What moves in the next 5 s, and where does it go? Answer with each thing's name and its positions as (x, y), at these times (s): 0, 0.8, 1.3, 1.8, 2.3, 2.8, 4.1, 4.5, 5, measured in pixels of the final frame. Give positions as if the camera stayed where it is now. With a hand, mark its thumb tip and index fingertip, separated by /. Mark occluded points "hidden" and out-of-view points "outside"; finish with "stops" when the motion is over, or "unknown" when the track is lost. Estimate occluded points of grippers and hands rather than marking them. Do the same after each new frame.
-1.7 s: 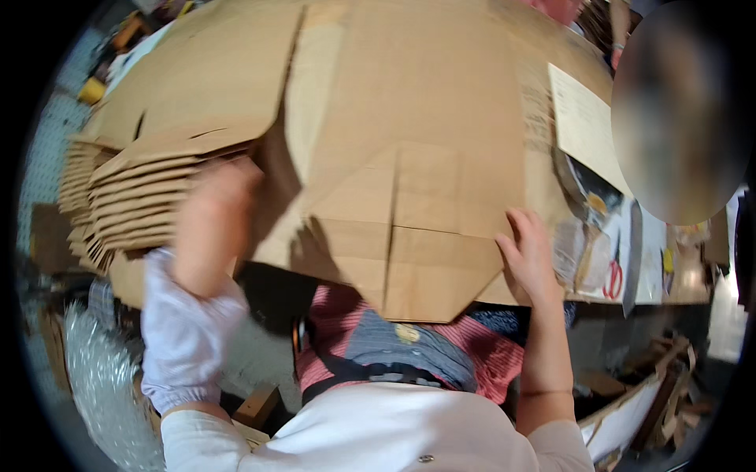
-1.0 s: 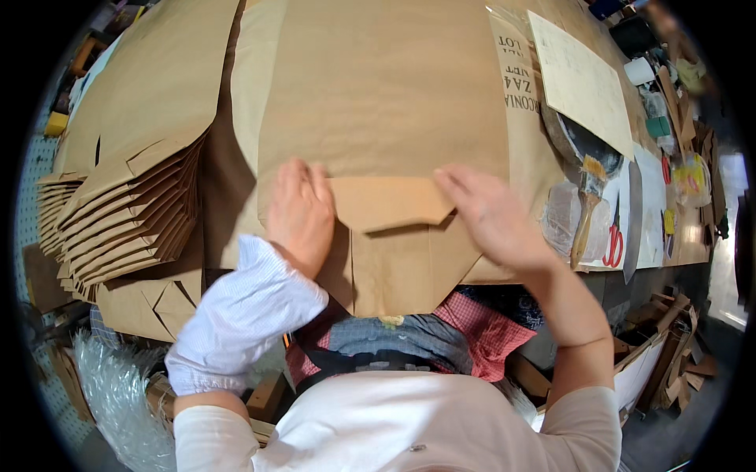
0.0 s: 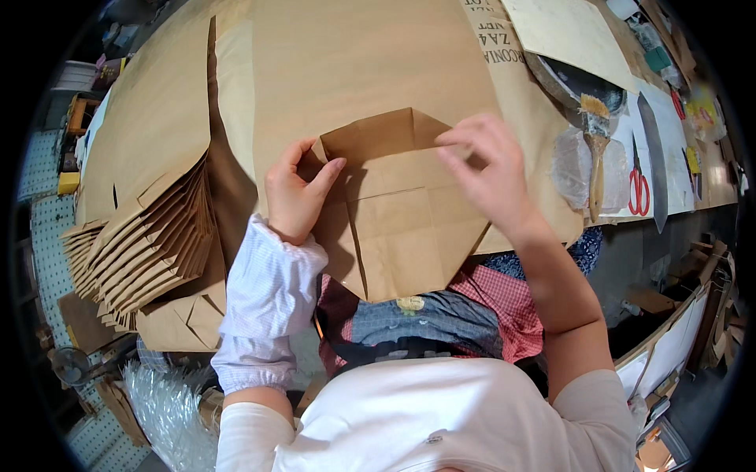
brown paper bag: (373, 118) (365, 122) (370, 122) (360, 116) (375, 97) (385, 87) (352, 125) stops
wooden-handled glue brush: (597, 144) (597, 144) (597, 144) (597, 144) (597, 144) (627, 104) (362, 173) (476, 170) (374, 191)
left hand: (336, 161)/(318, 142) (338, 119)/(336, 105) (367, 211)/(367, 207) (320, 212)/(335, 187) (342, 201)/(332, 182) (335, 248)/(329, 183) (363, 245)/(326, 143) (359, 242)/(332, 153) (342, 244)/(325, 214)
right hand: (441, 151)/(435, 135) (419, 194)/(416, 178) (444, 206)/(421, 173) (484, 212)/(467, 199) (485, 174)/(478, 157) (617, 107)/(619, 100) (354, 173)/(356, 184) (470, 159)/(473, 165) (394, 200)/(376, 183)

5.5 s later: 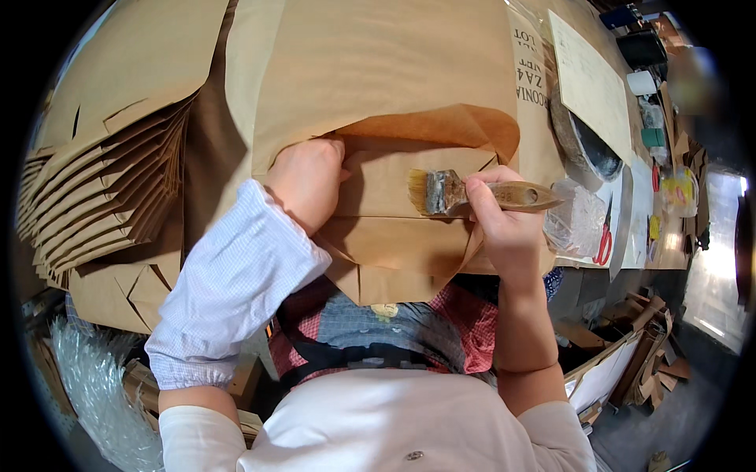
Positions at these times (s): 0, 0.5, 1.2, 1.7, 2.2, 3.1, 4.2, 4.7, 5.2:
brown paper bag: (390, 112) (395, 110) (399, 108) (392, 116) (401, 119) (396, 119) (397, 105) (388, 96) (414, 90)
wooden-handled glue brush: (475, 195) (508, 210) (460, 108) (441, 119) (464, 279) (412, 319) (493, 98) (406, 78) (592, 208)
left hand: (341, 174)/(328, 166) (344, 147)/(329, 141) (311, 153)/(301, 112) (339, 211)/(342, 157) (341, 178)/(350, 126) (342, 157)/(355, 135) (337, 168)/(352, 142) (339, 171)/(330, 152) (326, 170)/(322, 155)
right hand: (472, 185)/(469, 191) (499, 195)/(498, 204) (497, 129)/(472, 106) (474, 128)/(449, 111) (467, 287)/(459, 270) (422, 329)/(408, 315) (481, 95)/(479, 93) (400, 79)/(404, 78) (592, 229)/(594, 209)

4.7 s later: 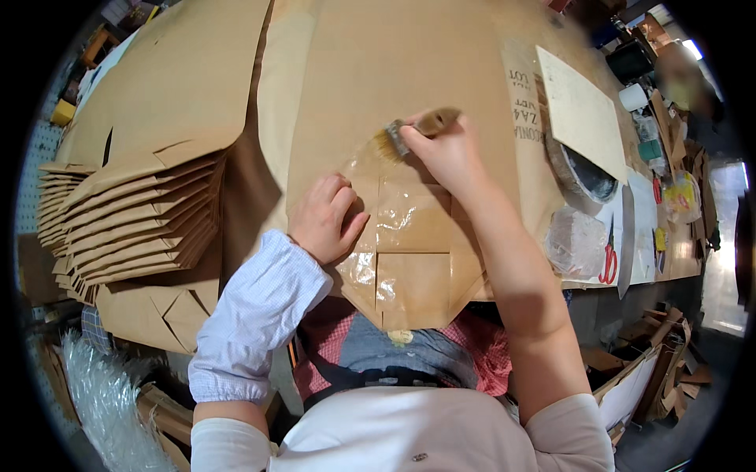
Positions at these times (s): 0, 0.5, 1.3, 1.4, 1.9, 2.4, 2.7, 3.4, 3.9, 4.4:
brown paper bag: (399, 147) (418, 140) (406, 159) (407, 160) (409, 166) (406, 158) (405, 158) (403, 132) (410, 132) (288, 78)
wooden-handled glue brush: (413, 132) (587, 228) stops
left hand: (361, 215)/(353, 199) (349, 214)/(346, 202) (324, 230)/(345, 198) (332, 248)/(358, 214) (338, 289)/(360, 263) (352, 217)/(337, 218) (363, 194)/(340, 202) (383, 246)/(352, 180) (375, 248)/(360, 193) (310, 157)/(309, 160)
right hand: (409, 133)/(411, 131) (590, 247)/(589, 228) (487, 236)/(464, 211) (487, 249)/(459, 223) (465, 281)/(461, 266) (459, 223)/(468, 227) (451, 205)/(472, 213) (413, 258)/(440, 201) (424, 254)/(449, 201) (467, 240)/(471, 203)

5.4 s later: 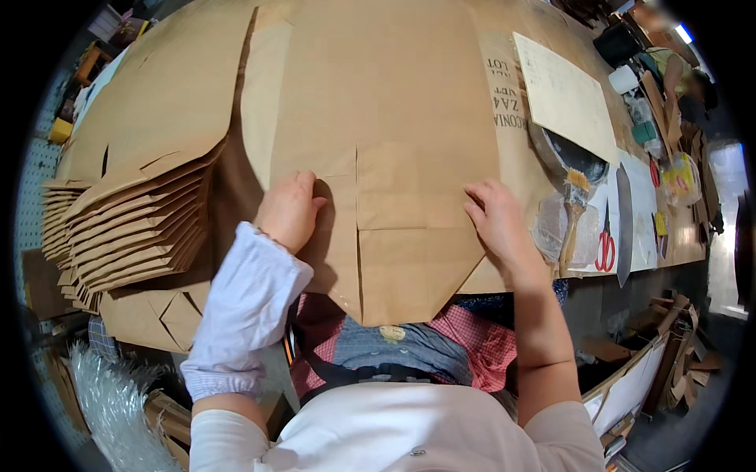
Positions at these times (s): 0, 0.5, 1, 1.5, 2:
left hand: (318, 206)/(309, 186) (301, 206)/(301, 205) (346, 259)/(315, 198) (361, 189)/(342, 162) (353, 184)/(340, 159)
right hand: (465, 209)/(472, 191) (469, 206)/(468, 196) (420, 253)/(435, 199) (452, 193)/(449, 181) (394, 213)/(391, 206)

